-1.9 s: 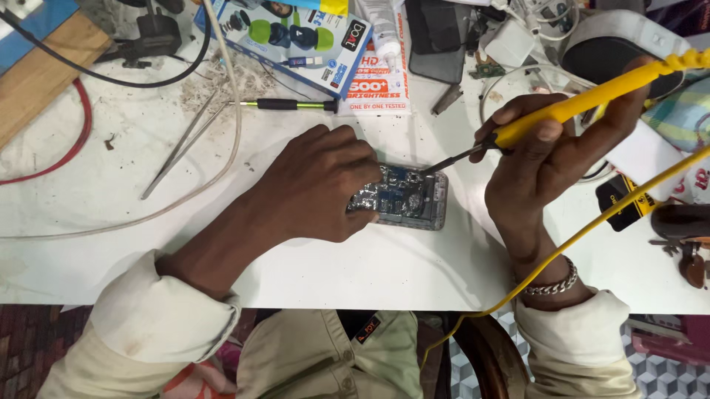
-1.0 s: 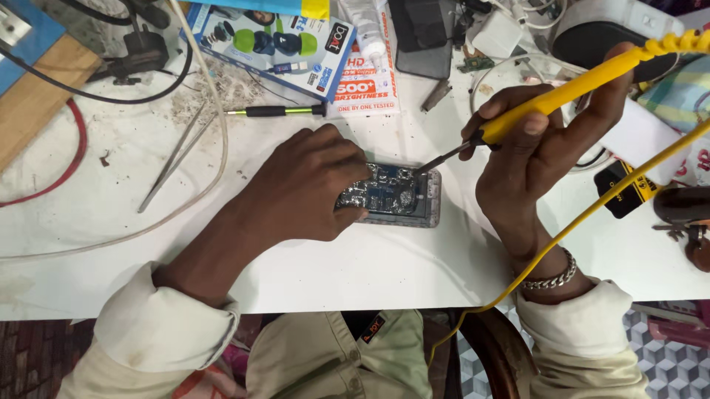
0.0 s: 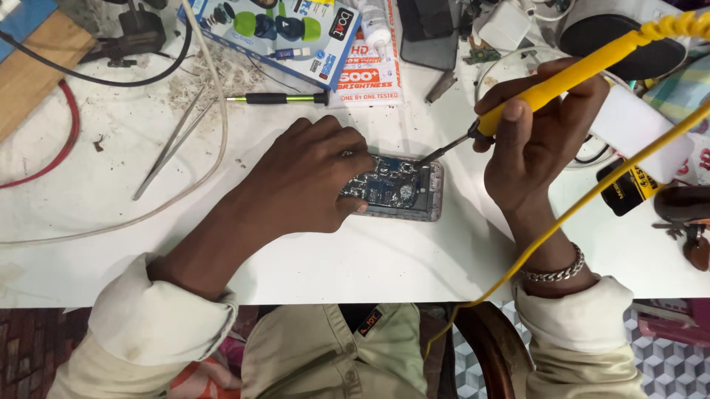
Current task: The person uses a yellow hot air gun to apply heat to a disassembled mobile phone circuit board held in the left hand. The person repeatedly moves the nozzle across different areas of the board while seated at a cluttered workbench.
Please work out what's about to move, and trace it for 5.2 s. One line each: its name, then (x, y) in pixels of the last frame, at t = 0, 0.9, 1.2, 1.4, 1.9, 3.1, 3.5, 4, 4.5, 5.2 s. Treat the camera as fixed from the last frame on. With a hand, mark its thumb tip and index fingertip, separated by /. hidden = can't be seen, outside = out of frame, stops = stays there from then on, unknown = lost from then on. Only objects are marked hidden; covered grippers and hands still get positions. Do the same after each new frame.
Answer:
yellow soldering iron: (534, 99) (539, 111) (559, 110) (548, 109) (542, 113) (529, 140) (523, 158) (452, 216) (535, 127) (534, 128)
right hand: (520, 101)/(541, 85) (517, 96)/(548, 87) (547, 102)/(571, 85) (537, 102)/(557, 91) (523, 106)/(548, 101) (499, 125)/(493, 136) (490, 144)/(489, 147) (416, 191)/(432, 185) (494, 118)/(473, 143) (500, 118)/(478, 142)

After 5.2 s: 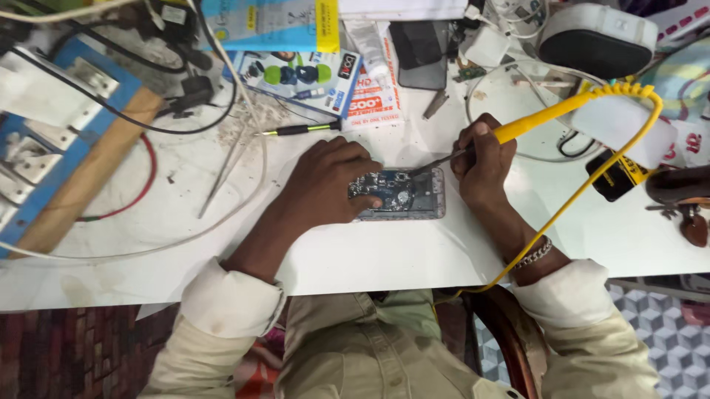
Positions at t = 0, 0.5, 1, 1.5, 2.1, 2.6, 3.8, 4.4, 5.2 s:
yellow soldering iron: (515, 129) (520, 134) (519, 131) (518, 132) (518, 130) (531, 137) (526, 145) stops
left hand: (375, 210)/(376, 173) (382, 219)/(381, 175) (377, 218)/(376, 173) (376, 217)/(375, 177) (371, 222)/(377, 176) (369, 214)/(384, 162) (372, 222)/(377, 172) (364, 223)/(376, 176) (363, 217)/(375, 172)
right hand: (483, 124)/(468, 146) (486, 124)/(476, 148) (487, 124)/(476, 148) (488, 122)/(476, 147) (486, 121)/(473, 145) (507, 115)/(520, 102) (505, 128)/(478, 154) (506, 125)/(478, 150) (500, 128)/(475, 155)

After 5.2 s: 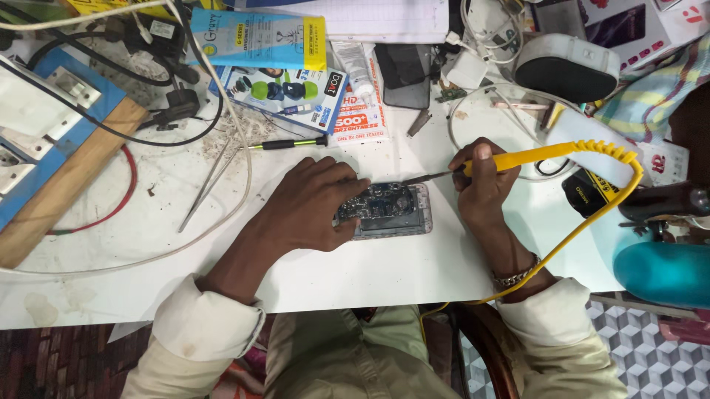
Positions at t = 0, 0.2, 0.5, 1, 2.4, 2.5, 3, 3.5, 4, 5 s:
left hand: (352, 229)/(364, 185) (354, 227)/(367, 188) (362, 230)/(374, 189) (365, 238)/(378, 194) (352, 233)/(371, 201) (352, 231)/(371, 201) (351, 235)/(370, 202) (354, 236)/(370, 205) stops

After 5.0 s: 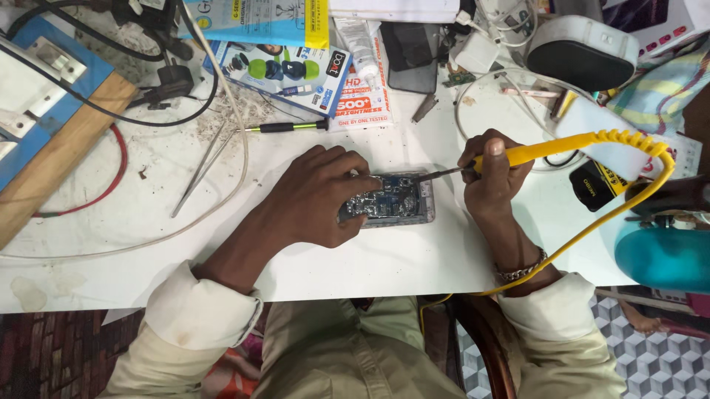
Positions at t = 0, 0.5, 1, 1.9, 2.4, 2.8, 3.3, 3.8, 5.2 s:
blue phone circuit board: (382, 198) (382, 197) (382, 198) (381, 197) (380, 196) (379, 196) (381, 196) (381, 194) (377, 185)
gray phone housing: (390, 201) (390, 201) (390, 201) (390, 201) (390, 201) (390, 201) (390, 196) (393, 187) (390, 178)
left hand: (358, 222)/(373, 190) (359, 224)/(372, 191) (358, 224)/(369, 194) (360, 226)/(372, 191) (357, 221)/(372, 188) (354, 221)/(369, 190) (357, 221)/(369, 188) (356, 218)/(369, 183) (351, 207)/(365, 165)

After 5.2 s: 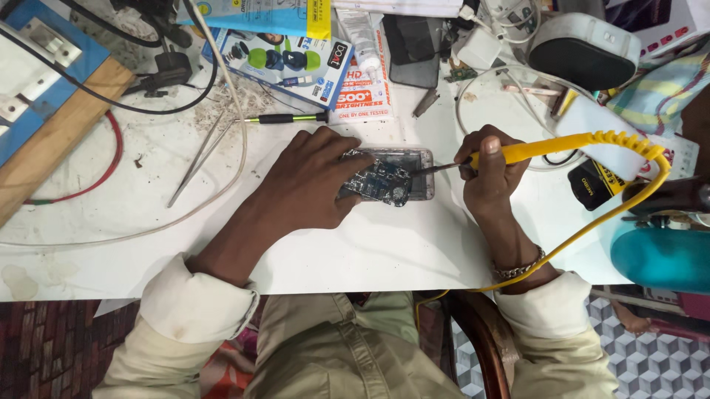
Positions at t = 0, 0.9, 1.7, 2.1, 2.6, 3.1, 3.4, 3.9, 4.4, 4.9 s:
left hand: (351, 203)/(366, 161) (353, 204)/(365, 167) (354, 210)/(366, 170) (352, 209)/(368, 175) (358, 187)/(377, 171) (355, 174)/(371, 155) (358, 184)/(365, 168) (364, 197)/(373, 170) (362, 202)/(365, 170) (364, 217)/(377, 164)
right hand: (494, 137)/(468, 162) (495, 136)/(467, 161) (492, 136)/(463, 164) (493, 136)/(463, 162) (491, 132)/(461, 153) (497, 131)/(466, 152) (496, 129)/(466, 151) (496, 129)/(465, 150) (505, 128)/(471, 145) (490, 130)/(460, 150)

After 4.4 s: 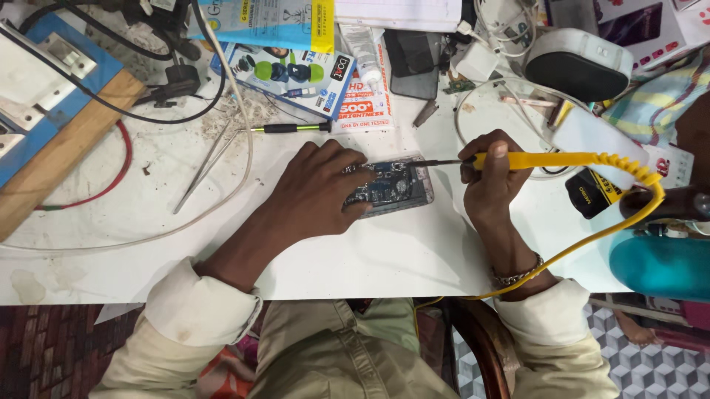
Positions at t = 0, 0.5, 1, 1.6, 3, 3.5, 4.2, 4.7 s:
left hand: (365, 210)/(368, 179) (367, 225)/(380, 173) (365, 224)/(386, 184) (365, 221)/(379, 179) (361, 215)/(361, 172) (361, 217)/(362, 179) (362, 220)/(367, 179) (359, 211)/(367, 178)
right hand: (503, 140)/(470, 156) (489, 142)/(460, 161) (486, 142)/(458, 161) (485, 142)/(457, 162) (481, 148)/(453, 164) stops

